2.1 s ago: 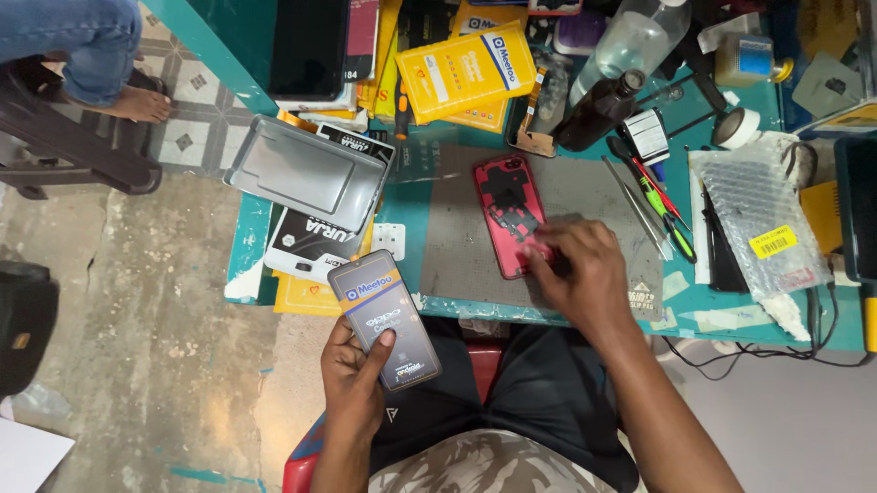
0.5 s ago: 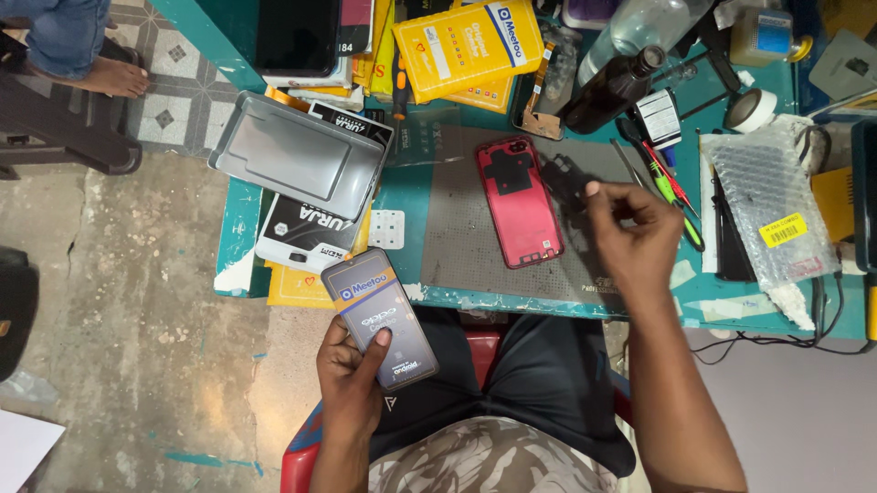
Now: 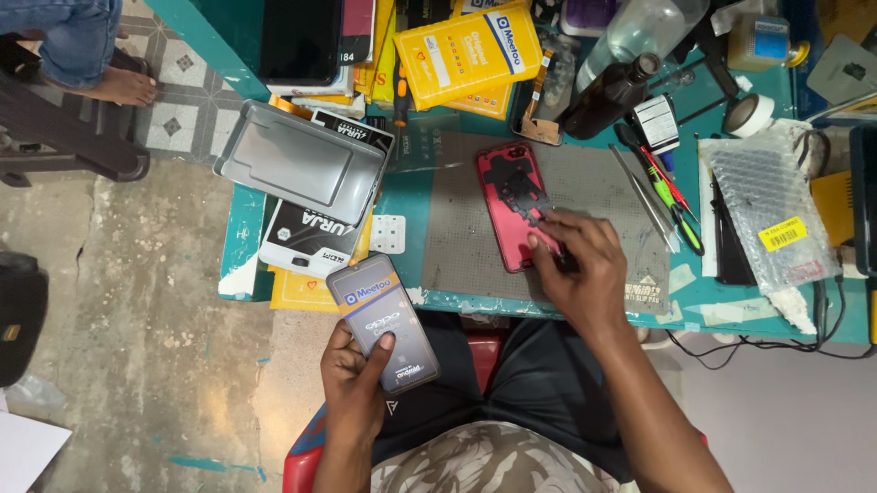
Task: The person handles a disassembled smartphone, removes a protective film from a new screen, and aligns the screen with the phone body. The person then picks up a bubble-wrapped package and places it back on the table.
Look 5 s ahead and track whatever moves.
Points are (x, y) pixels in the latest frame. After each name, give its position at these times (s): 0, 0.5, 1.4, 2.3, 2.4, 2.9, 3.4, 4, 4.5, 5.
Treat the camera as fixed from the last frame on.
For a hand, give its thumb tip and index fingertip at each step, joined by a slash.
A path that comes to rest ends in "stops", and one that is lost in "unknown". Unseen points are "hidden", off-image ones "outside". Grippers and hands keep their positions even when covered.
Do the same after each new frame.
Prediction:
phone with Meetoo-labelled screen film: (382, 323) (489, 330) (625, 252) (606, 242) stops
red phone back cover: (517, 207) (517, 207) (517, 207) (514, 212) (510, 213) (495, 216) (499, 222) stops
left hand: (389, 339)/(378, 317) (492, 343)/(484, 322) (540, 332)/(536, 303) (495, 301)/(511, 273) (489, 301)/(506, 273) (470, 296)/(486, 273) (478, 292)/(479, 280) (474, 298)/(469, 293) stops
right hand: (533, 239)/(541, 226) (523, 346)/(525, 312) (650, 264)/(660, 240) (629, 251)/(637, 228) (629, 250)/(636, 227) (621, 254)/(633, 224) (617, 261)/(633, 226) stops

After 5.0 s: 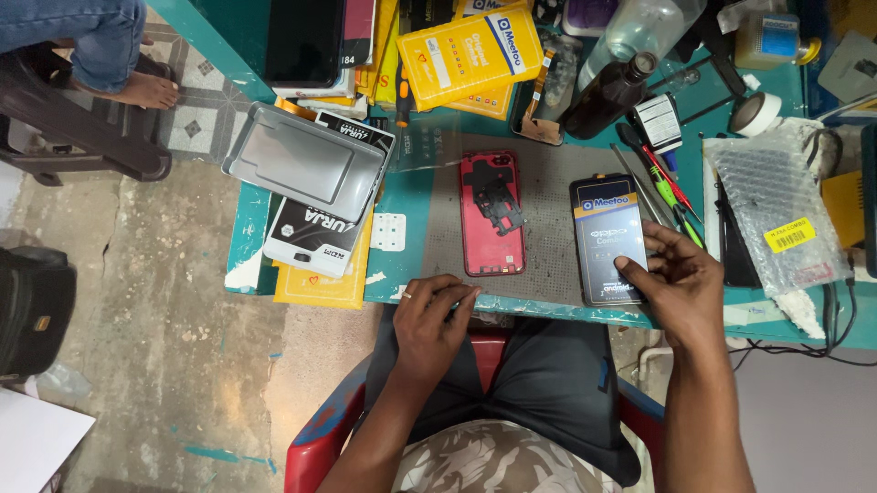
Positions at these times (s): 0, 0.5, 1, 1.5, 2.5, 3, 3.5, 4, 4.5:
black plastic inner phone cover plate: (497, 207) (497, 207) (497, 207) (497, 207) (501, 196) (479, 201) (503, 204) stops
left hand: (474, 292)/(468, 287) (474, 292)/(469, 288) (475, 292)/(469, 288) (475, 293)/(469, 288) (503, 226)/(475, 148) (481, 228)/(452, 130) (501, 282)/(458, 186) (490, 282)/(476, 237) (491, 277)/(480, 266)

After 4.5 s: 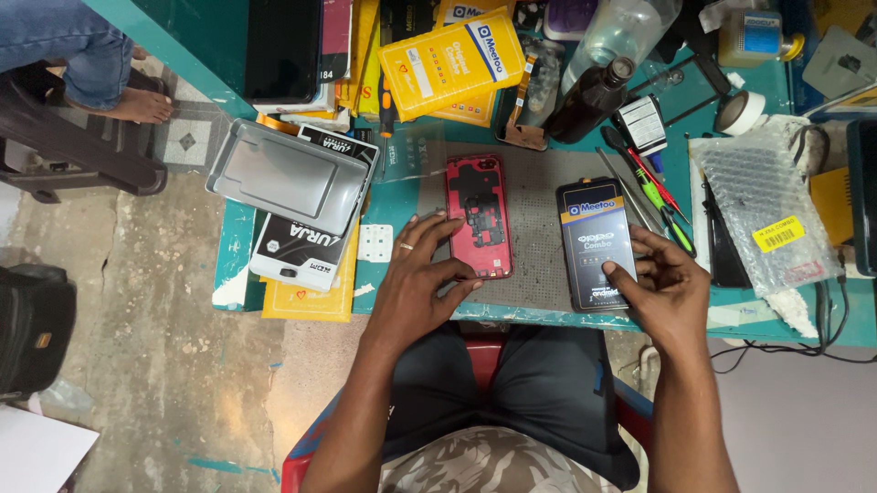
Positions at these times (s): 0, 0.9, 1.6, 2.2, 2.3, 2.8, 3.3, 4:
phone with Meetoo-labelled screen film: (596, 244) (596, 245) (596, 244) (600, 244) (601, 245) (608, 307) (609, 274) (604, 261)
left hand: (479, 286)/(468, 276) (478, 285)/(455, 273) (457, 256)/(445, 252) (460, 256)/(450, 249) (462, 258)/(452, 251) (479, 310)/(468, 303) (471, 288)/(461, 281) (468, 277)/(457, 273)
right hand: (609, 266)/(630, 229) (610, 266)/(631, 229) (609, 266)/(630, 229) (613, 265)/(635, 229) (615, 267)/(636, 232) (617, 325)/(635, 292) (621, 296)/(640, 259) (615, 285)/(636, 246)

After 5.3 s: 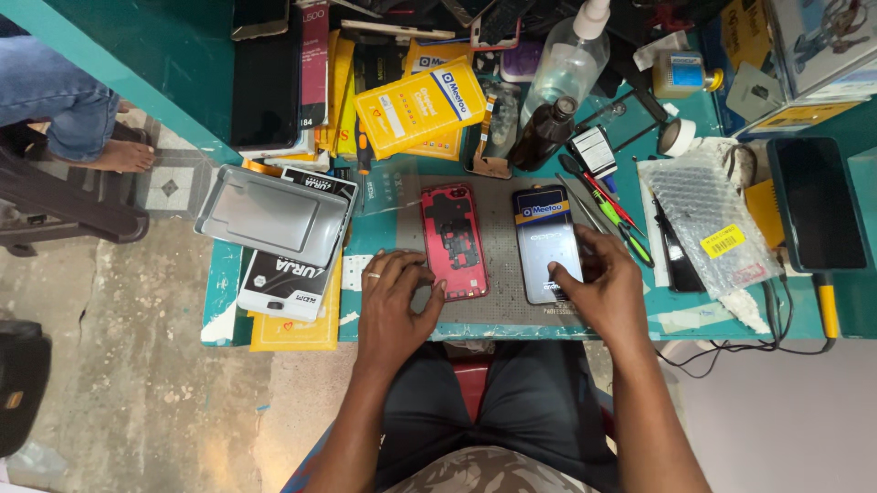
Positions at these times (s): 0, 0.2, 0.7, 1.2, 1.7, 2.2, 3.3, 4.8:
phone with Meetoo-labelled screen film: (547, 244) (543, 244) (529, 247) (549, 225) stops
bubble-wrap pouch with yellow label: (710, 223) (710, 223) (710, 223) (710, 223) (710, 223) (710, 223) (710, 223) (511, 246)
left hand: (441, 282)/(429, 279) (441, 282)/(429, 279) (439, 284)/(429, 281) (439, 282)/(427, 279) (437, 282)/(427, 277) (444, 308)/(442, 295) (447, 302)/(444, 296) (485, 260)/(490, 262)
right hand: (552, 267)/(577, 229) (551, 267)/(572, 230) (548, 269)/(565, 238) (559, 271)/(566, 269) (562, 268)/(568, 266) (560, 268)/(567, 266) (559, 269)/(566, 267) (574, 328)/(616, 321)

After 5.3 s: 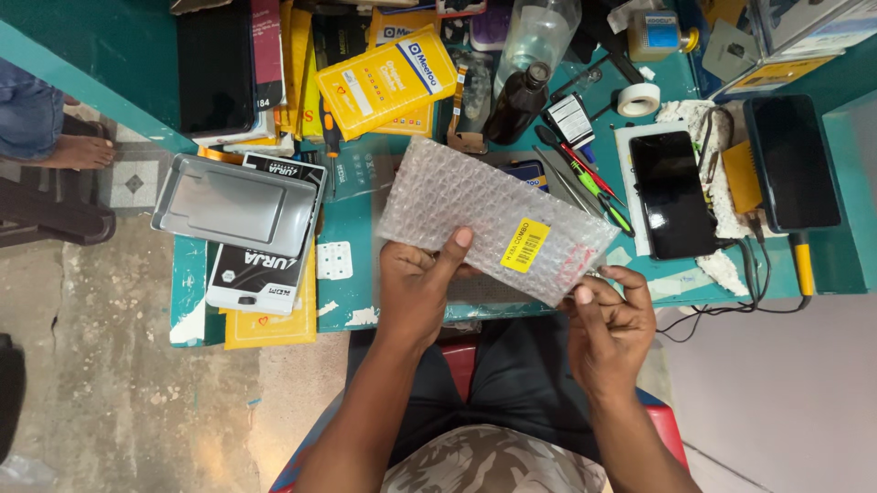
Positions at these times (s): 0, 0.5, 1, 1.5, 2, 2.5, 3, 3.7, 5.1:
bubble-wrap pouch with yellow label: (496, 222) (491, 220) (506, 209) (457, 189) (433, 185) (422, 162) (410, 157) (425, 165) (675, 186)
left hand: (467, 233)/(473, 236) (465, 231)/(456, 218) (397, 221)/(329, 176) (463, 253)/(397, 156) (466, 245)/(400, 162) (456, 237)/(398, 151) (446, 228)/(417, 137) (440, 228)/(425, 156) (413, 271)/(390, 251)
right hand: (585, 294)/(606, 268) (556, 299)/(596, 281) (565, 241)/(593, 205) (484, 199)/(487, 147) (465, 186)/(461, 156) (451, 196)/(439, 135) (480, 175)/(399, 114) (503, 168)/(447, 138) (663, 232)/(685, 221)

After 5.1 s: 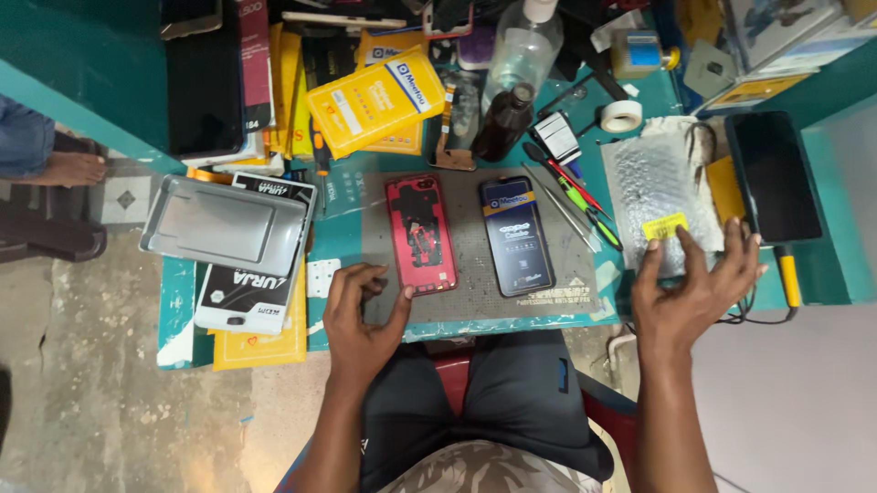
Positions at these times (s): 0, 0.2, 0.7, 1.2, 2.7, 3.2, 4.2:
phone with Meetoo-labelled screen film: (517, 236) (517, 236) (517, 236) (517, 236) (511, 224) (459, 175) (432, 168)
bubble-wrap pouch with yellow label: (662, 200) (646, 193) (644, 176) (648, 208) stops
left hand: (408, 288)/(384, 268) (409, 290)/(387, 272) (411, 293)/(393, 281) (416, 303)/(406, 296) (417, 295)/(400, 276) (386, 143)/(442, 151) (358, 102)/(450, 110)
right hand: (653, 245)/(674, 233) (617, 235)/(637, 217) (609, 219)/(615, 192) (591, 243)/(587, 239) (507, 244)/(525, 213) (465, 196)/(472, 164) (468, 163)/(453, 139)

